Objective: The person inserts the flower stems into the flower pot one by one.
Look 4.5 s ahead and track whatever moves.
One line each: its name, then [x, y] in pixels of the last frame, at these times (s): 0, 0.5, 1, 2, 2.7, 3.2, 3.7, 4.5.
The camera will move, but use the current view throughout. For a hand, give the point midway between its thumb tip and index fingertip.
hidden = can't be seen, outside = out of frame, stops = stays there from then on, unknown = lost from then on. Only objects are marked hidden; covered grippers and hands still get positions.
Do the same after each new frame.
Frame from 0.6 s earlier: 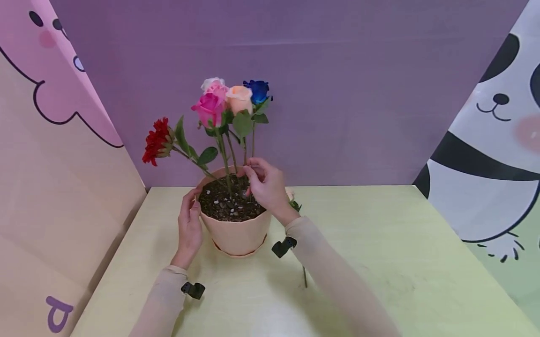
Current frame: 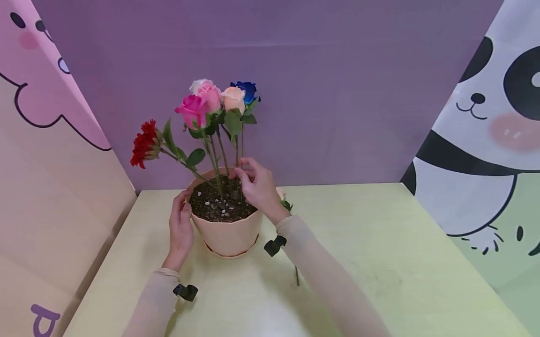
peach artificial rose: [288, 210] [288, 210] [288, 210] [288, 210] [288, 210] [283, 222] [288, 222] [290, 189]
right hand: [247, 168] [250, 167] [250, 171] [288, 180] [299, 215] [294, 228] [295, 224] [303, 199]

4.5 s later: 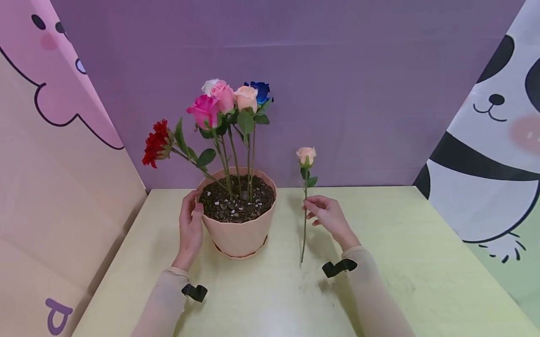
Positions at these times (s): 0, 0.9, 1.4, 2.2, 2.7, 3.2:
peach artificial rose: [305, 194] [315, 157] [326, 144] [283, 154] [274, 146] [250, 143]
right hand: [313, 201] [326, 176] [328, 164] [288, 171] [274, 170] [256, 171]

